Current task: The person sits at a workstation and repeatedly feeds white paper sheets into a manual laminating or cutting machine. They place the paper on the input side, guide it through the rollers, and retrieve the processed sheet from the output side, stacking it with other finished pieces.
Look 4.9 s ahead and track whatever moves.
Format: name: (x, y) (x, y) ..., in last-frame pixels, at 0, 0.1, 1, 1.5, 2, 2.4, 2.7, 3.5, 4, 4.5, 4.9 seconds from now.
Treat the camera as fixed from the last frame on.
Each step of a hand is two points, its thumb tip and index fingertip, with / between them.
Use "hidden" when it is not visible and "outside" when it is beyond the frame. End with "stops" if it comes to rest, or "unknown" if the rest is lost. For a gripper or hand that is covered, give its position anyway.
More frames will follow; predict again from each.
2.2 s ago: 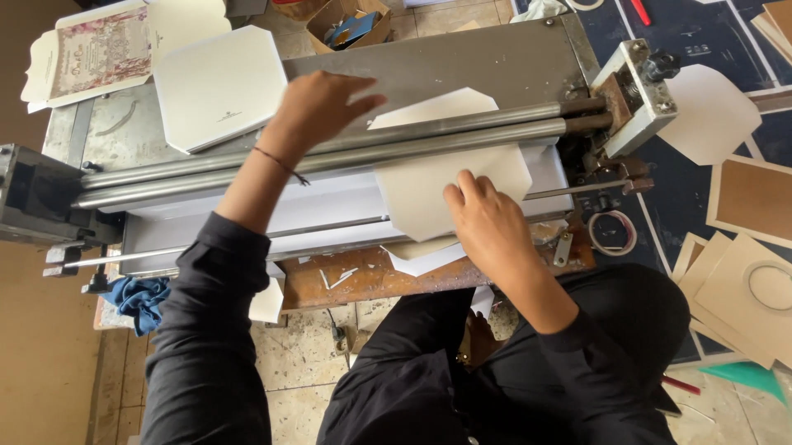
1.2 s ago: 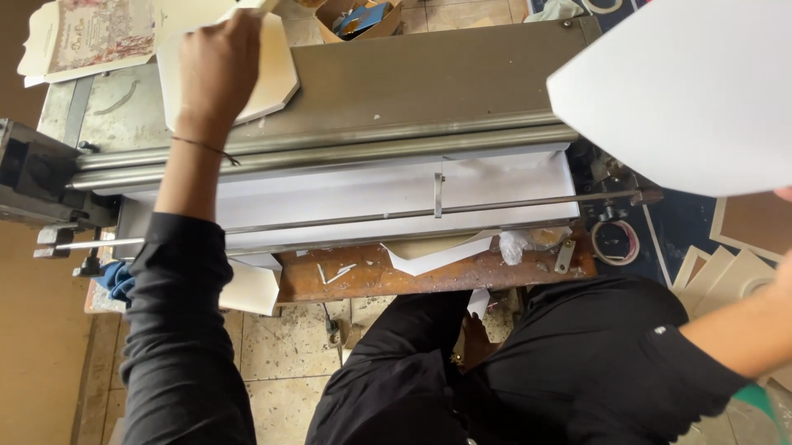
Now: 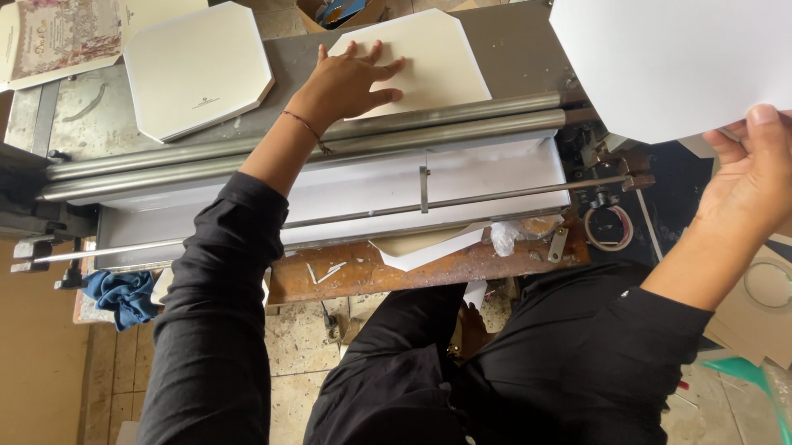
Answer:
white octagonal paper sheet: (681, 56) (679, 55) hidden hidden hidden outside (759, 37) stops
white octagonal paper sheet: (408, 72) (409, 77) (440, 207) (426, 154) (416, 144) (405, 145) (416, 142) (526, 223) (540, 223) (558, 231) (658, 162)
left hand: (399, 95)/(406, 61) (401, 100)/(411, 71) (441, 259)/(463, 243) (332, 236)/(342, 212) (342, 218)/(336, 198) (340, 220)/(338, 208) (349, 225)/(342, 206) (404, 272)/(430, 254) (427, 276)/(400, 207) (438, 283)/(430, 212) (371, 266)/(317, 210)

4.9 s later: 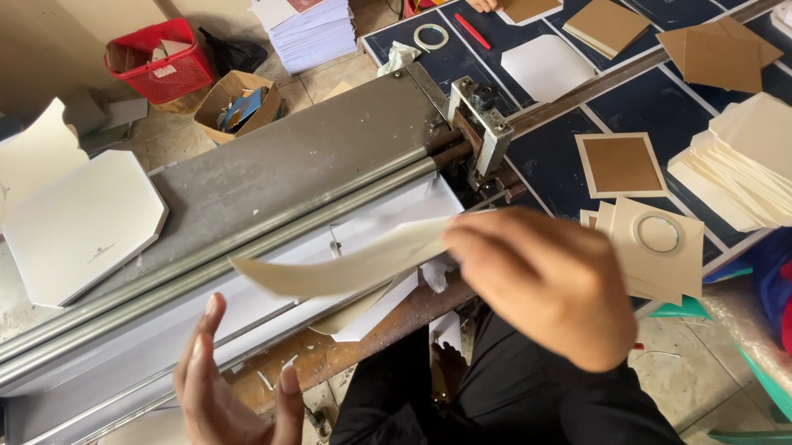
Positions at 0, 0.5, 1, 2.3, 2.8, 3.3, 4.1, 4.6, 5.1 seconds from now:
white octagonal paper sheet: (346, 266) (571, 29) (558, 45) (511, 95) stops
white octagonal paper sheet: (83, 227) (83, 227) (83, 227) (83, 227) (83, 227) (75, 224) (80, 206) (274, 201) (324, 185)
left hand: (282, 367)/(198, 341) (302, 335)/(275, 299) (320, 321)/(316, 290) (248, 300)/(269, 300) (173, 229)/(97, 211) (149, 268)/(119, 213) (99, 237)/(103, 230) (276, 249)/(299, 212) (344, 240)/(352, 194)
right hand: (461, 234)/(457, 234) (677, 53)/(714, 53) (578, 99)/(587, 98) (550, 103)/(543, 99) (582, 95)/(549, 121) (574, 96)/(549, 118) (566, 110)/(542, 133) (553, 109)/(529, 135) (551, 110)/(529, 137)

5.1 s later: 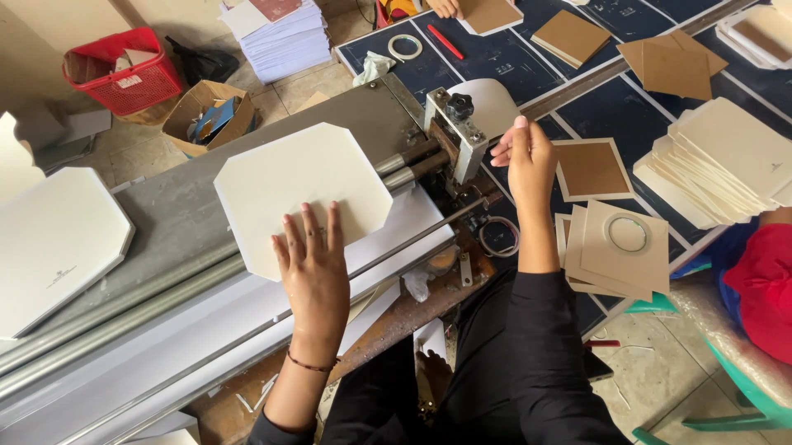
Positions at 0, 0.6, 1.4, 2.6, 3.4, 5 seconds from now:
white octagonal paper sheet: (303, 200) (273, 207) (266, 166) (290, 219) (319, 268) (565, 90)
left hand: (325, 252)/(331, 207) (330, 262)/(299, 218) (254, 219)/(257, 200) (204, 200)/(157, 164) (97, 282)/(68, 248) unknown
right hand: (522, 120)/(502, 145) (512, 123)/(495, 148) (549, 129)/(518, 151) (357, 288)/(344, 252) (423, 273)/(426, 279) (561, 86)/(565, 75)

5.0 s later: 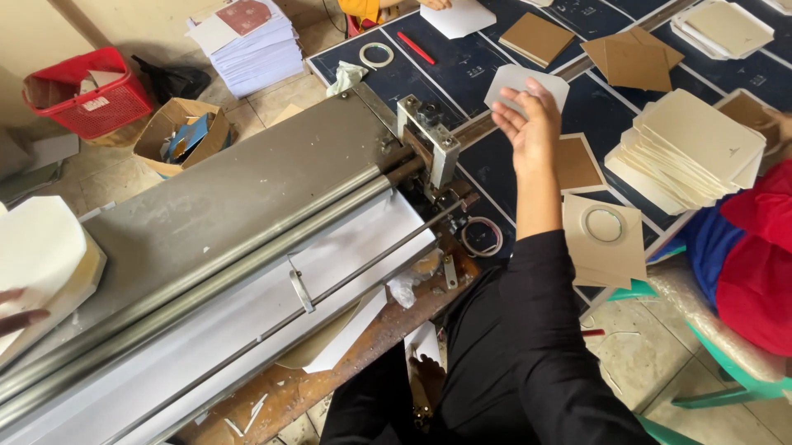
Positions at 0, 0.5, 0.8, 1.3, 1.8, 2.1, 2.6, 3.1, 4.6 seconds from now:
white octagonal paper sheet: hidden hidden hidden (227, 251) (264, 224) (257, 226) (251, 227) stops
right hand: (526, 92)/(529, 80) (484, 118)/(477, 105) (495, 115)/(487, 104) (513, 122)/(501, 112) (543, 134)/(521, 141) (552, 137)/(516, 159) (617, 280)/(533, 291) (622, 317)/(530, 290) (611, 341)/(529, 308)

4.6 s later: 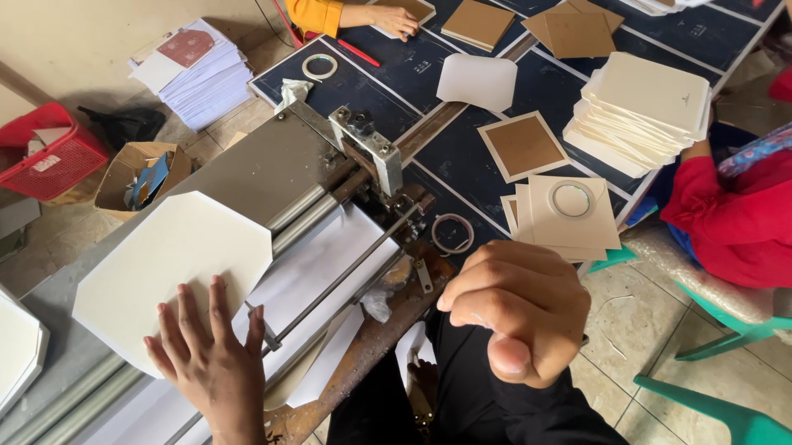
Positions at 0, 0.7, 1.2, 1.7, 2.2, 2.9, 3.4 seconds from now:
left hand: (258, 303)/(214, 280) (265, 305)/(214, 282) (273, 308)/(217, 283) (283, 310)/(223, 280) (288, 315)/(225, 281) (284, 318)/(222, 282) (276, 321)/(214, 287)
right hand: (512, 358)/(459, 319) (497, 358)/(452, 322) (486, 361)/(445, 320) (473, 363)/(443, 322) (464, 345)/(437, 308) (509, 313)/(464, 283) (531, 302)/(478, 273)

